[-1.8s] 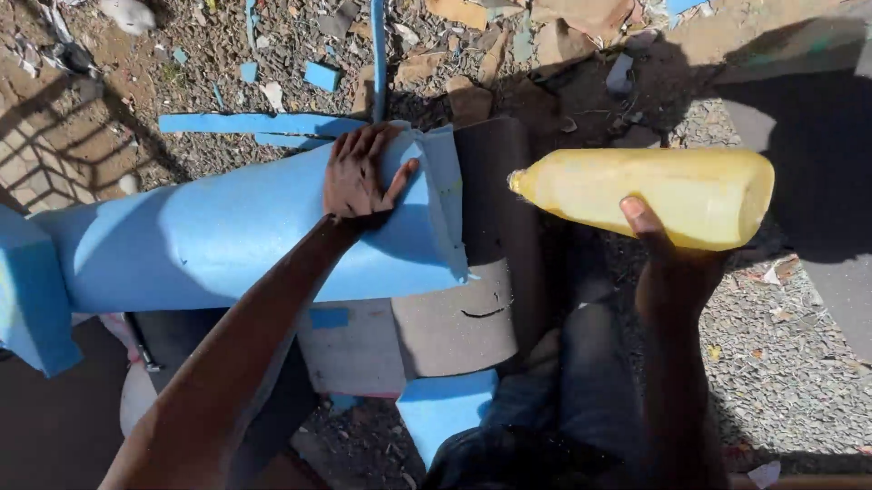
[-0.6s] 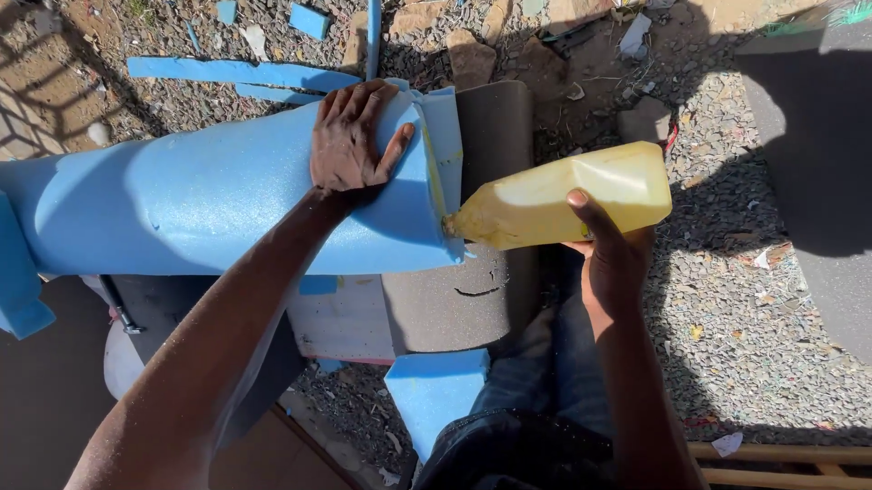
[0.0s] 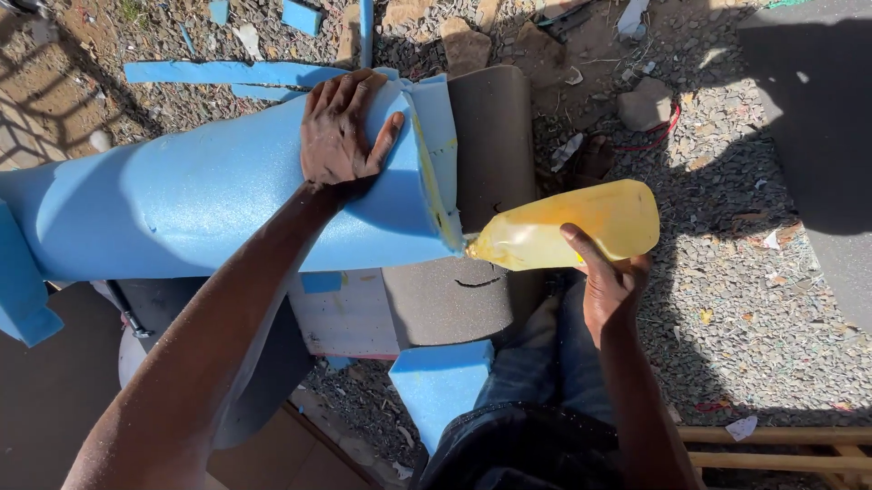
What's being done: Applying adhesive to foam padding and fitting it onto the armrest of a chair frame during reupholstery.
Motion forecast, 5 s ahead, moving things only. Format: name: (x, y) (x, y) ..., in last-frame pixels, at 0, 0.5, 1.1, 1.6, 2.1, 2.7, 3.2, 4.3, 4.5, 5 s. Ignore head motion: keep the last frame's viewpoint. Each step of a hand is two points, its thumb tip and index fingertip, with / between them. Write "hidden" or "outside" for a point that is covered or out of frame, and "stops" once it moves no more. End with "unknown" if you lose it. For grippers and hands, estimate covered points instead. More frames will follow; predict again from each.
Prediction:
yellow plastic glue bottle: (568, 227) (552, 217) (553, 215) (567, 224) (580, 177) (533, 84) (541, 72) (545, 96) (548, 170) (561, 195)
right hand: (574, 231)/(606, 212) (566, 213)/(581, 204) (562, 214)/(573, 204) (590, 226)/(605, 202) (584, 181)/(615, 149) (545, 117)/(547, 96) (539, 82)/(587, 63) (555, 89)/(585, 89) (563, 160)/(586, 157) (567, 189)/(598, 182)

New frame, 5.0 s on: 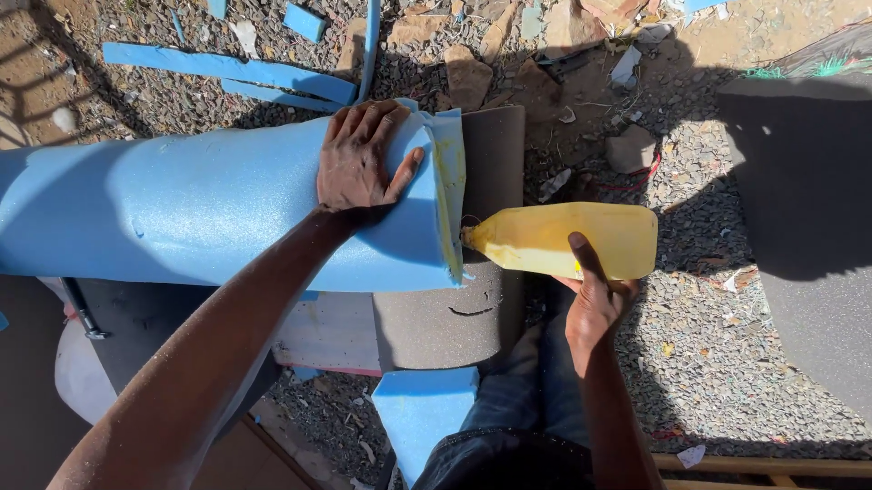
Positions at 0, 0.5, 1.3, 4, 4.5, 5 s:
yellow plastic glue bottle: (565, 240) (562, 152) (573, 159) (431, 334) (392, 287) (315, 369)
small rectangular blue foam pad: (424, 414) (424, 414) (424, 414) (433, 352) (425, 346) (492, 475)
left hand: (421, 151)/(407, 118) (419, 152)/(405, 119) (414, 151)/(409, 110) (446, 449)/(482, 426) (452, 435)/(450, 406) outside
right hand: (573, 236)/(600, 231) (580, 150)/(601, 155) (598, 164)/(600, 148) (406, 366)/(419, 302) (345, 312)/(395, 251) (286, 398)/(275, 328)

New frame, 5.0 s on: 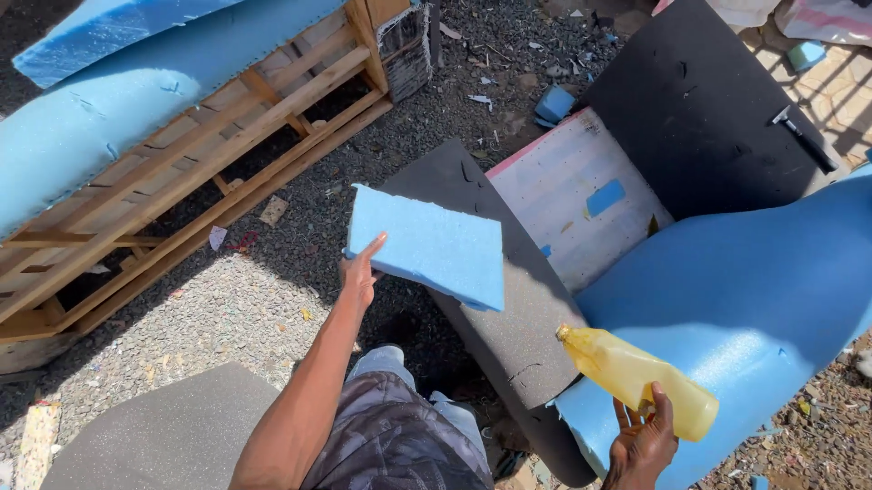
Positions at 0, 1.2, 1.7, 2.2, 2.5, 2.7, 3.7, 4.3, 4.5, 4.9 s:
yellow plastic glue bottle: (640, 380) (453, 291) (396, 264) (525, 313) (549, 323) (550, 312) (516, 285) (498, 247) (507, 268) (507, 260)
small rectangular blue foam pad: (426, 246) (291, 295) (305, 306) (361, 306) (384, 309) (380, 297) (384, 242) (409, 236) (401, 239) (371, 230)
left hand: (384, 241)/(385, 235) (261, 296)/(278, 291) (270, 308)/(289, 301) (319, 311)/(324, 308) (338, 309)/(345, 302) (338, 297)/(343, 292) (347, 236)/(359, 233) (375, 239)/(358, 227) (367, 238)/(348, 224) (336, 230)/(311, 213)
right hand: (659, 385)/(673, 390) (464, 284)/(478, 300) (395, 261)/(430, 247) (539, 316)/(557, 307) (568, 318)/(586, 318) (570, 307)/(588, 309) (523, 281)/(558, 280) (484, 241)/(548, 241) (489, 267)/(555, 260) (489, 252)/(554, 242)

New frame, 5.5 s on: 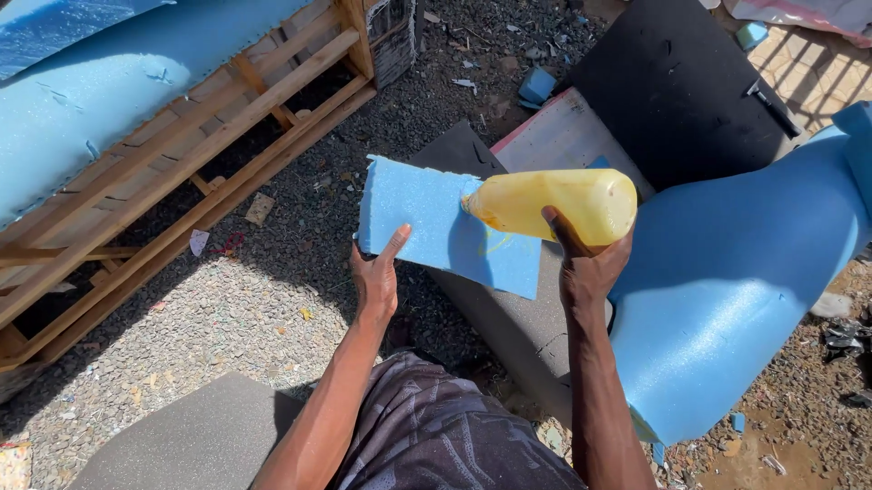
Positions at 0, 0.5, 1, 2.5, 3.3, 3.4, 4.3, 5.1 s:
yellow plastic glue bottle: (552, 206) (565, 254) (643, 219) (640, 222) (629, 358) (655, 380) (662, 295) (516, 184)
small rectangular blue foam pad: (448, 226) (434, 203) (449, 208) (459, 231) (475, 202) (495, 222) (526, 293) (526, 293)
left hand: (400, 241)/(358, 232) (393, 213)/(356, 206) (398, 225)/(373, 209) (409, 230)/(378, 214) (431, 201)/(406, 206) (458, 216)/(427, 225) (388, 289)/(389, 301) (296, 299)/(299, 314)
right hand: (536, 201)/(598, 184) (550, 254)/(606, 240) (630, 213)/(691, 217) (627, 217)/(682, 224) (654, 373)/(635, 381) (681, 400)/(655, 399) (692, 297)/(664, 296) (547, 174)/(520, 190)

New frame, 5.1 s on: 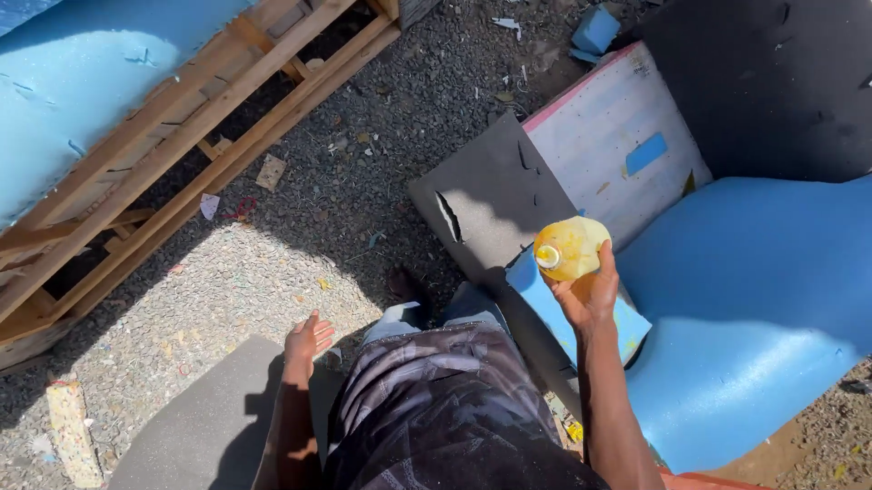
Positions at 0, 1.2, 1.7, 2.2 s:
yellow plastic glue bottle: (572, 249) (532, 141) stops
left hand: (315, 311)/(318, 320) (334, 211)/(326, 225) (327, 219)/(332, 233) (284, 89)/(291, 108)
right hand: (609, 233)/(571, 234) (548, 143)/(552, 165) (579, 18)/(576, 23) outside

